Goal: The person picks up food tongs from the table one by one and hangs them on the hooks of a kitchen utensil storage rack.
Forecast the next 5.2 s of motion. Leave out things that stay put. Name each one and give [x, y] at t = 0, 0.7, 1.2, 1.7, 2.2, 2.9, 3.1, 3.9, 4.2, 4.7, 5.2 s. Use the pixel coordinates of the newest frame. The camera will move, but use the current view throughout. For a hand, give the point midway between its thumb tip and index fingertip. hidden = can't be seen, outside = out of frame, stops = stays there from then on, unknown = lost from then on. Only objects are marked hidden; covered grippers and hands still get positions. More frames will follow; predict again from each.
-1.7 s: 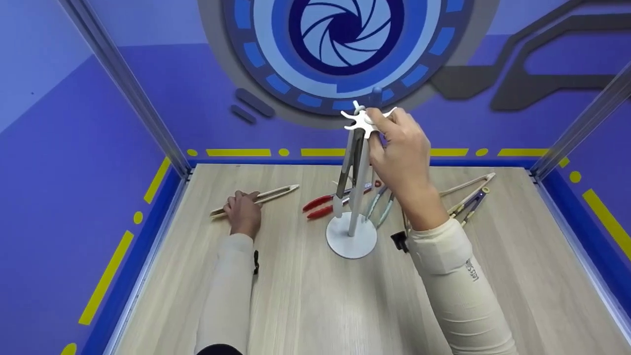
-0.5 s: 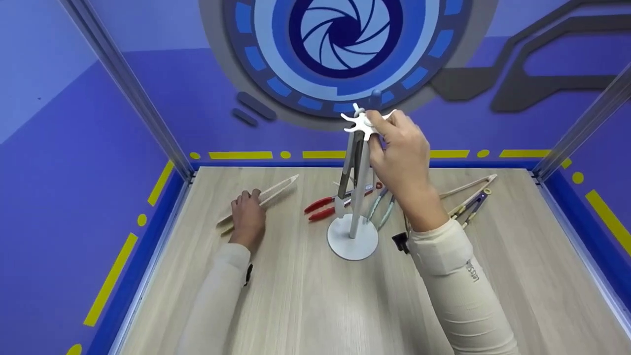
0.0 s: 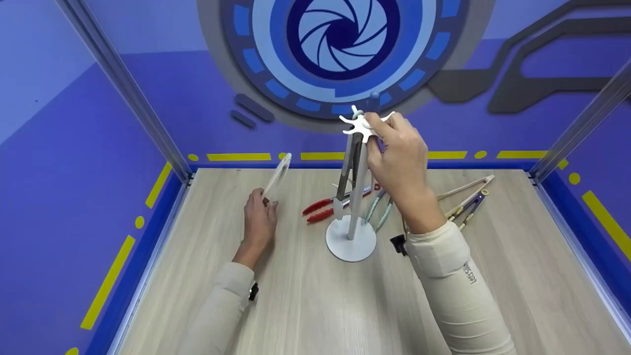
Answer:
white plastic tongs: [271, 187] [280, 178] [298, 161] [312, 149] [322, 144] [327, 146] [329, 148] [335, 158] stops
left hand: [275, 199] [288, 193] [307, 178] [318, 169] [325, 165] [327, 166] [330, 167] [346, 174] [343, 172] [343, 176] [348, 177]

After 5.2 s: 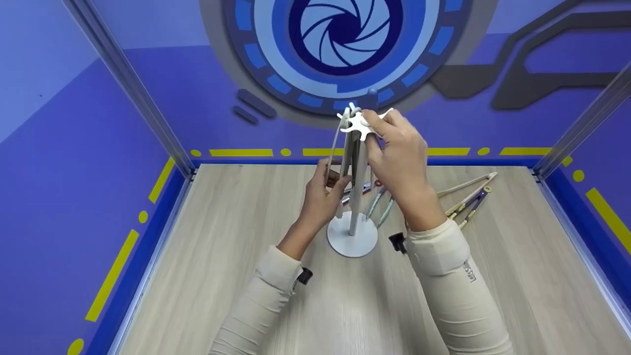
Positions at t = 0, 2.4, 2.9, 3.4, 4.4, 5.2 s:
red-tipped metal tongs: [346, 197] [339, 192] [327, 182] [308, 172] [311, 176] [318, 169]
left hand: [349, 173] [338, 201] [323, 193] [311, 187] [317, 193] [324, 185]

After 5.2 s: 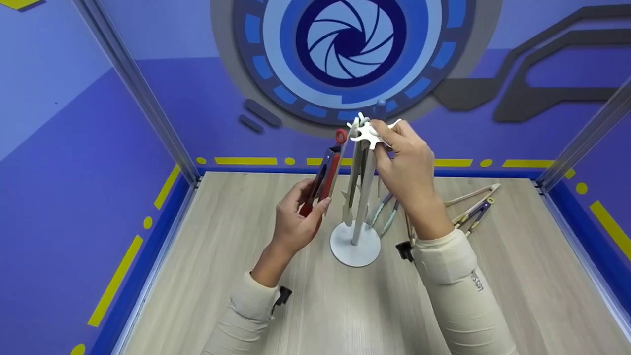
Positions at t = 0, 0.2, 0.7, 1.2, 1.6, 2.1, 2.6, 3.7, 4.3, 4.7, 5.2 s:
red-tipped metal tongs: [324, 177] [326, 178] [331, 179] [337, 181] [341, 182] [345, 182] [343, 182] [341, 183] [347, 207] stops
left hand: [328, 194] [330, 195] [333, 196] [339, 194] [343, 192] [346, 192] [347, 193] [342, 195] [304, 200] [340, 163] [384, 140]
right hand: [376, 135] [375, 136] [375, 135] [374, 135] [371, 136] [373, 136] [371, 136] [400, 146] [443, 202] [444, 218] [446, 221]

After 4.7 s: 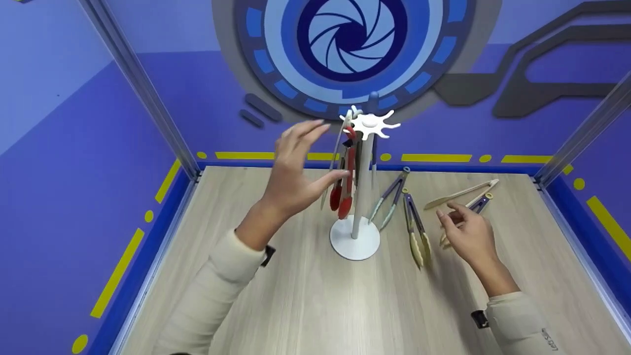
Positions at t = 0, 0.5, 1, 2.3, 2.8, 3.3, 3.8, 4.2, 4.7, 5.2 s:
teal-tipped metal tongs: [390, 196] [390, 196] [390, 196] [395, 193] [398, 191] [400, 190] [397, 190] [397, 189] [401, 190] [402, 191]
left hand: [341, 154] [385, 133] [387, 125] [382, 123] stops
right hand: [444, 211] [445, 214] [433, 216] [386, 215] [384, 208] [386, 208] [387, 208] [388, 209] stops

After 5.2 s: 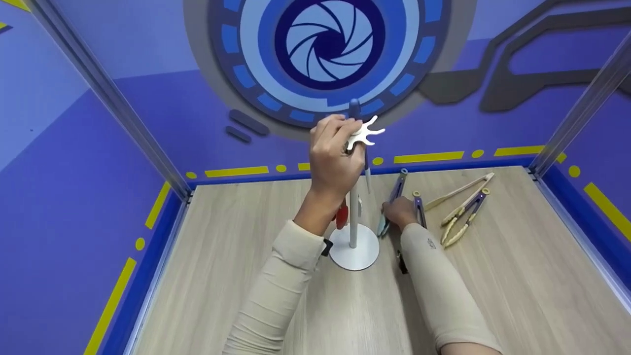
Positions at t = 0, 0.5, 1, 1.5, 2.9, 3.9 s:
teal-tipped metal tongs: [394, 197] [393, 199] [392, 199] [391, 200] [389, 183] [387, 176]
right hand: [390, 214] [391, 213] [393, 210] [391, 208] [389, 201] [387, 190]

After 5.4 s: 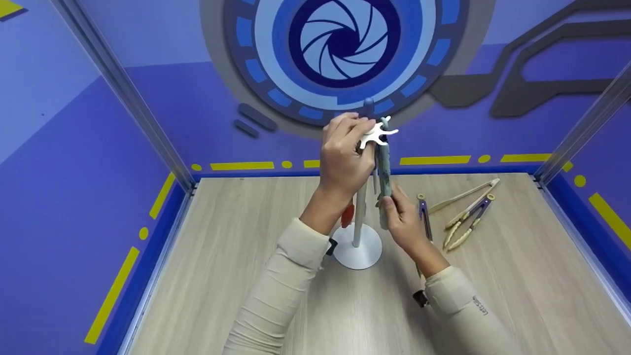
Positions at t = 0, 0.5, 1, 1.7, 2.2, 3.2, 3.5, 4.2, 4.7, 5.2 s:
right hand: [384, 198] [375, 196] [372, 196] [371, 199] [380, 198] [387, 197] [401, 200] [425, 212] [420, 225] [421, 229]

